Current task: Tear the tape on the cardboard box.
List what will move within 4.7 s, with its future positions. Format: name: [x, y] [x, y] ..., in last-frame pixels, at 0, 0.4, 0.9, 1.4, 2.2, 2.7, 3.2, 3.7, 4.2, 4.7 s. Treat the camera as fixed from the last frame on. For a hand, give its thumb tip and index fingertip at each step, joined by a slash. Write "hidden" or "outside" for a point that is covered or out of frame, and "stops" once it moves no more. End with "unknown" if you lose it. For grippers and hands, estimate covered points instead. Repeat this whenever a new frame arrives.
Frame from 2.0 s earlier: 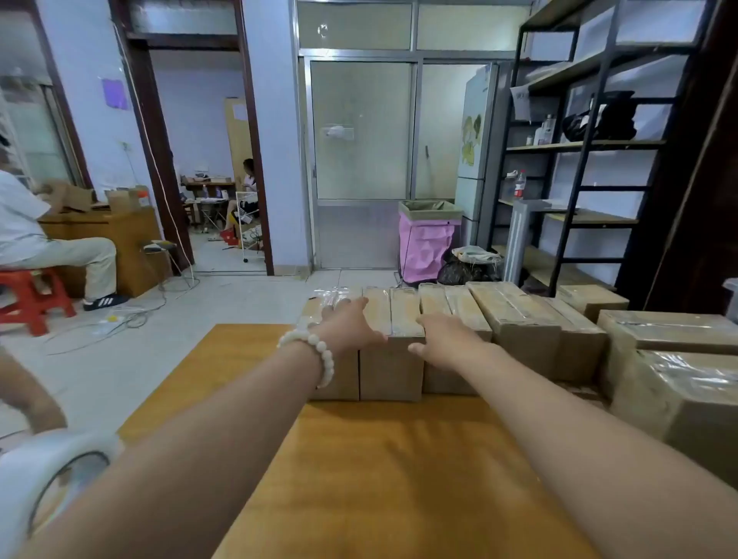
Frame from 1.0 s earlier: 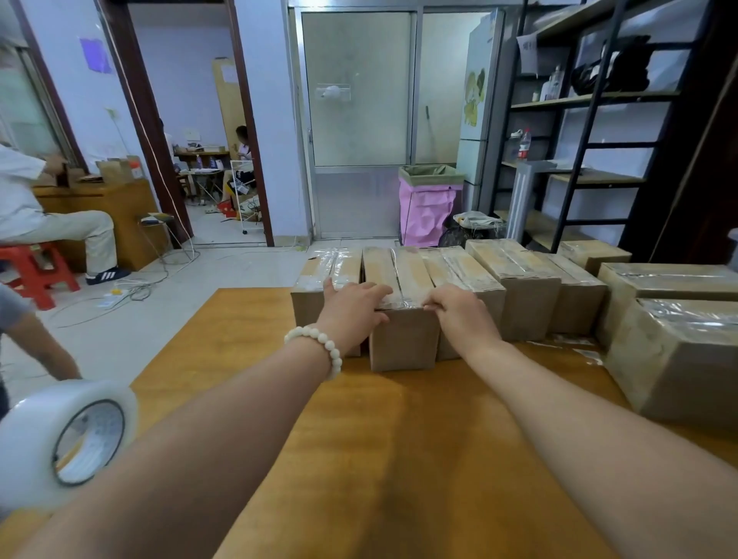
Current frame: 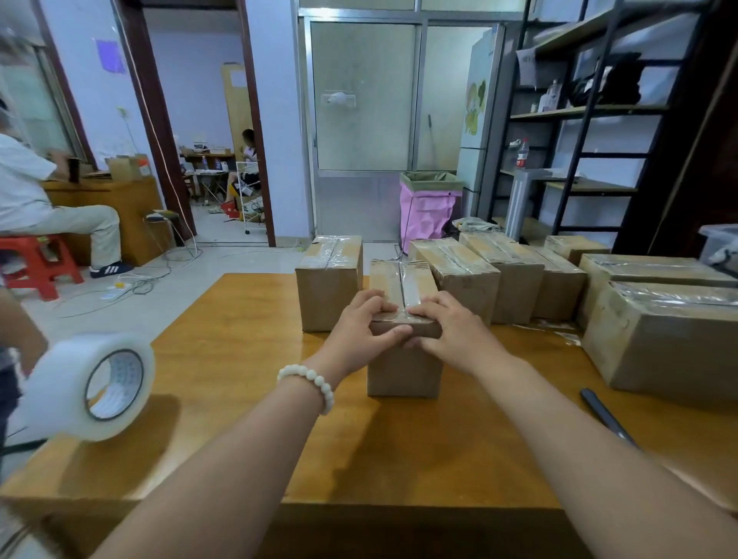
brown cardboard box: [405, 328] [401, 335] [400, 330] [399, 328] [405, 325] [403, 325] [407, 322] [404, 310] [405, 315] [388, 322]
strip of clear packing tape: [402, 287] [399, 293] [398, 294] [399, 293] [407, 292] [406, 292] [417, 291] hidden hidden hidden
left hand: [408, 324]/[398, 308] [409, 331]/[394, 311] [395, 332]/[382, 300] [379, 321]/[377, 297] [374, 316]/[370, 300] [369, 316]/[367, 301] [407, 350]/[374, 300] [385, 340]/[390, 336] [386, 342]/[373, 305] [344, 318]/[352, 311]
right hand: [402, 339]/[404, 305] [400, 347]/[407, 308] [399, 345]/[424, 311] [390, 346]/[422, 312] [401, 357]/[435, 318] [398, 354]/[434, 313] [416, 342]/[443, 321] [439, 335]/[460, 318] [431, 338]/[448, 309] [412, 349]/[405, 334]

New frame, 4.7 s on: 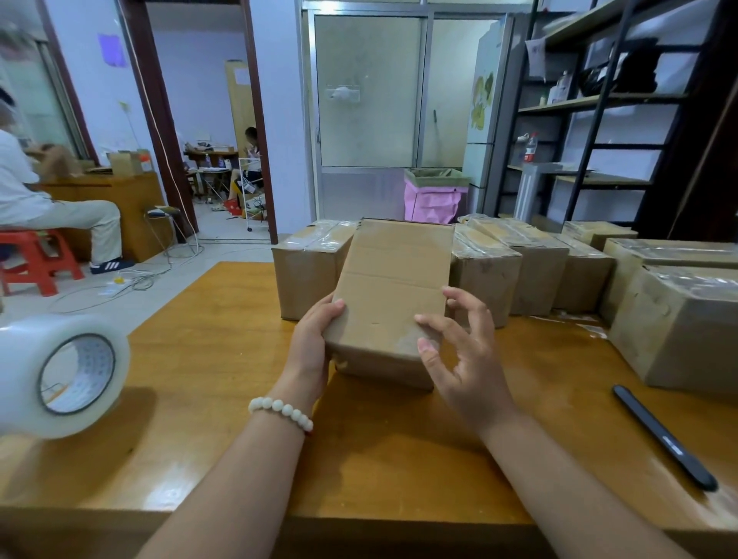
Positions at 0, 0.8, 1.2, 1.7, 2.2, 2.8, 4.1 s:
brown cardboard box: [392, 304] [384, 327] [392, 329] stops
strip of clear packing tape: hidden [423, 342] [415, 352] [409, 355] [408, 353] [405, 358] [408, 360]
left hand: [342, 302]/[352, 294] [352, 297]/[356, 297] [347, 301]/[363, 305] [352, 308]/[363, 309] [335, 305]/[359, 305] [356, 306]/[361, 305] [350, 307]/[351, 306]
right hand: [421, 335]/[412, 318] [391, 313]/[392, 316] [384, 302]/[387, 315] [367, 320]/[361, 322] [371, 314]/[365, 315] [404, 331]/[392, 328] [391, 371]/[393, 369]

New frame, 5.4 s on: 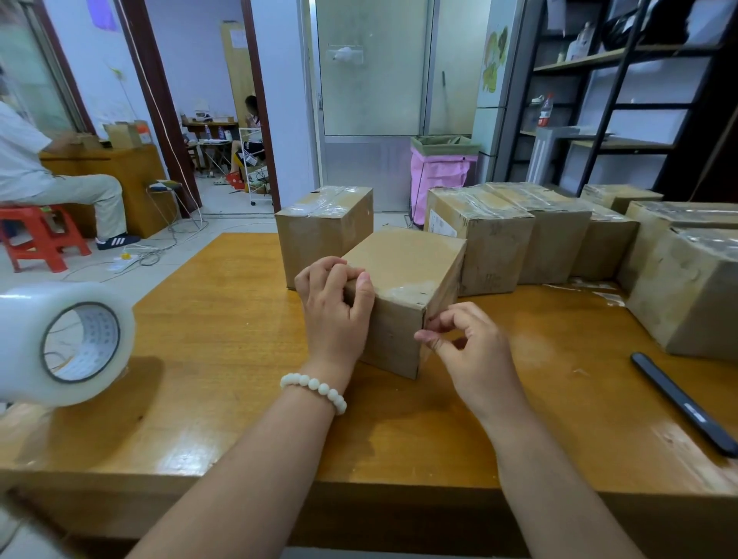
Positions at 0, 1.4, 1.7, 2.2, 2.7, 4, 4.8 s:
strip of clear packing tape: [432, 323] [430, 325] [431, 323] [439, 317] [449, 307] [450, 306] [449, 320]
left hand: [361, 273]/[364, 279] [345, 272]/[359, 280] [343, 269]/[357, 280] [359, 272]/[363, 289] [368, 275]/[370, 284] [347, 276]/[356, 256] [347, 275]/[355, 257]
right hand: [414, 331]/[424, 333] [410, 327]/[416, 334] [420, 332]/[414, 329] [429, 322]/[433, 325] [446, 300]/[449, 310] [461, 304]/[443, 302] [446, 316]/[444, 315]

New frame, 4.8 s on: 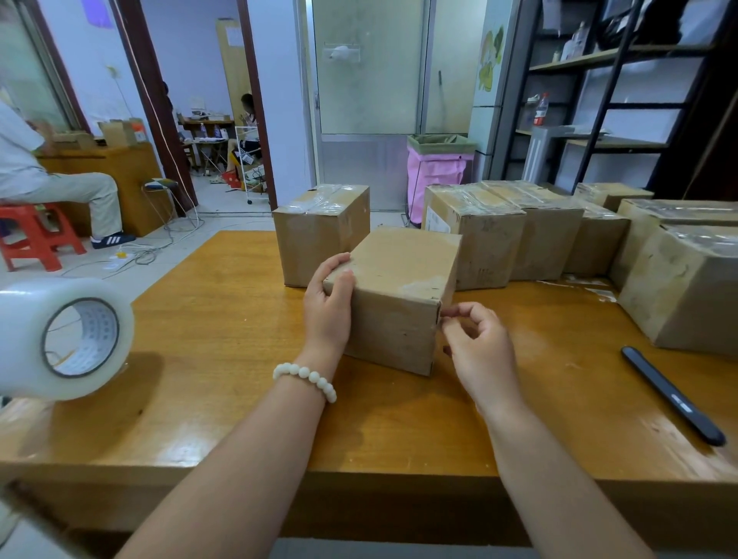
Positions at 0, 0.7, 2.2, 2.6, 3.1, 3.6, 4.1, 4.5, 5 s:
strip of clear packing tape: [444, 315] [426, 315] [449, 286] [434, 324] [433, 320] [438, 314] [436, 309] [439, 310] [426, 320]
left hand: [344, 271]/[351, 253] [318, 268]/[331, 254] [329, 265]/[338, 251] [331, 266]/[341, 251] [331, 266]/[341, 251] [331, 266]/[339, 249] [331, 265]/[338, 249] [335, 266]/[340, 250] [375, 273]/[357, 256]
right hand: [441, 311]/[439, 309] [430, 308]/[433, 271] [421, 330]/[434, 286] [417, 337]/[430, 337] [418, 342]/[428, 337] [432, 360]/[423, 324] [420, 336]/[425, 330] [422, 338]/[426, 334] [434, 324]/[430, 325]

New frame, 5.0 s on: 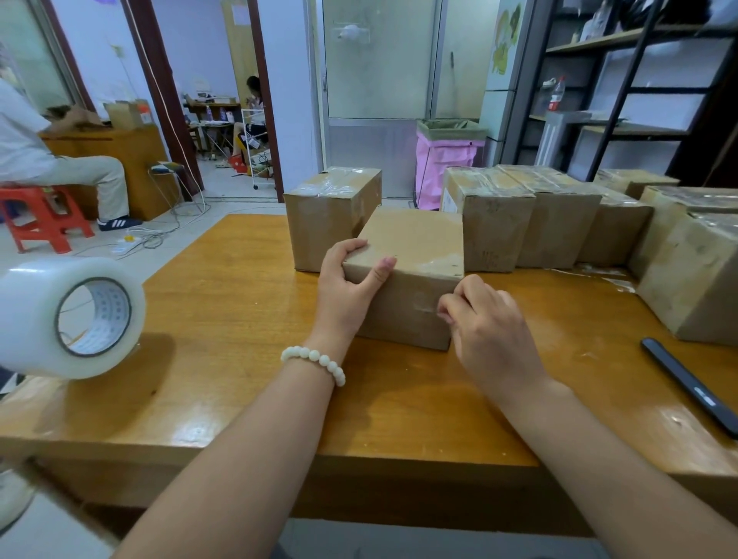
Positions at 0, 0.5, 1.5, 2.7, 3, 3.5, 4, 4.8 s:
strip of clear packing tape: [441, 306] [428, 316] [451, 308] [437, 324] [440, 328] [439, 328] [446, 327] [432, 327]
left hand: [391, 257]/[371, 240] [384, 255]/[369, 242] [357, 244]/[365, 235] [423, 286]/[406, 261] [425, 286]/[406, 261] [425, 285]/[406, 260] stops
right hand: [449, 311]/[445, 312] [441, 327]/[437, 308] [447, 321]/[447, 283] [428, 322]/[449, 299] [429, 326]/[470, 296] [439, 305]/[444, 290] [436, 317]/[445, 315] [434, 347]/[425, 328]

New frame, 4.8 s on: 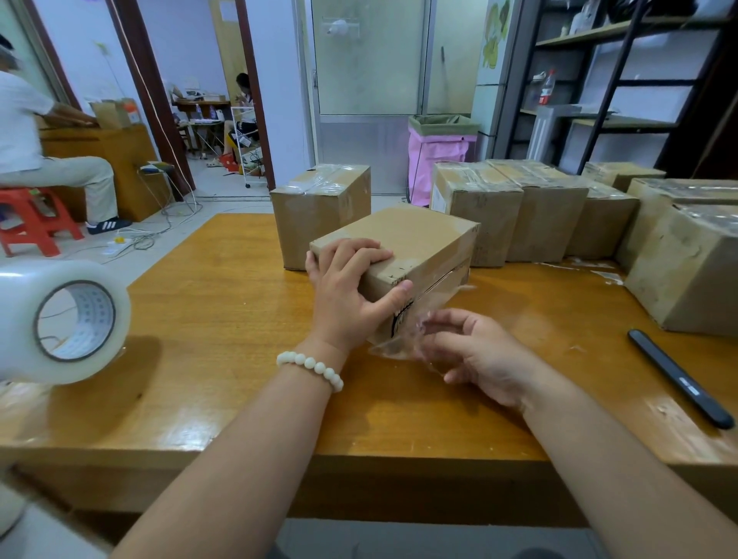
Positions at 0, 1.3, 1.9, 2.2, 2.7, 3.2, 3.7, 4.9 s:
brown cardboard box: [398, 273] [398, 272] [400, 274] [400, 273] [400, 275] [399, 273] [415, 258] [437, 268]
strip of clear packing tape: [420, 324] [432, 310] [426, 304] [427, 312] [412, 323] [416, 319] [447, 256] [390, 216]
left hand: [407, 278]/[390, 257] [408, 276]/[391, 257] [408, 277]/[393, 257] [409, 278]/[392, 258] [408, 277]/[393, 258] [406, 276]/[393, 257] [363, 245]/[360, 234] [400, 312]/[349, 231]
right hand: [422, 343]/[413, 324] [426, 324]/[426, 337] [435, 319]/[413, 316] [416, 327]/[412, 322] [413, 321]/[405, 301] [405, 323]/[421, 315] [444, 243]/[432, 273] [354, 235]/[360, 232]

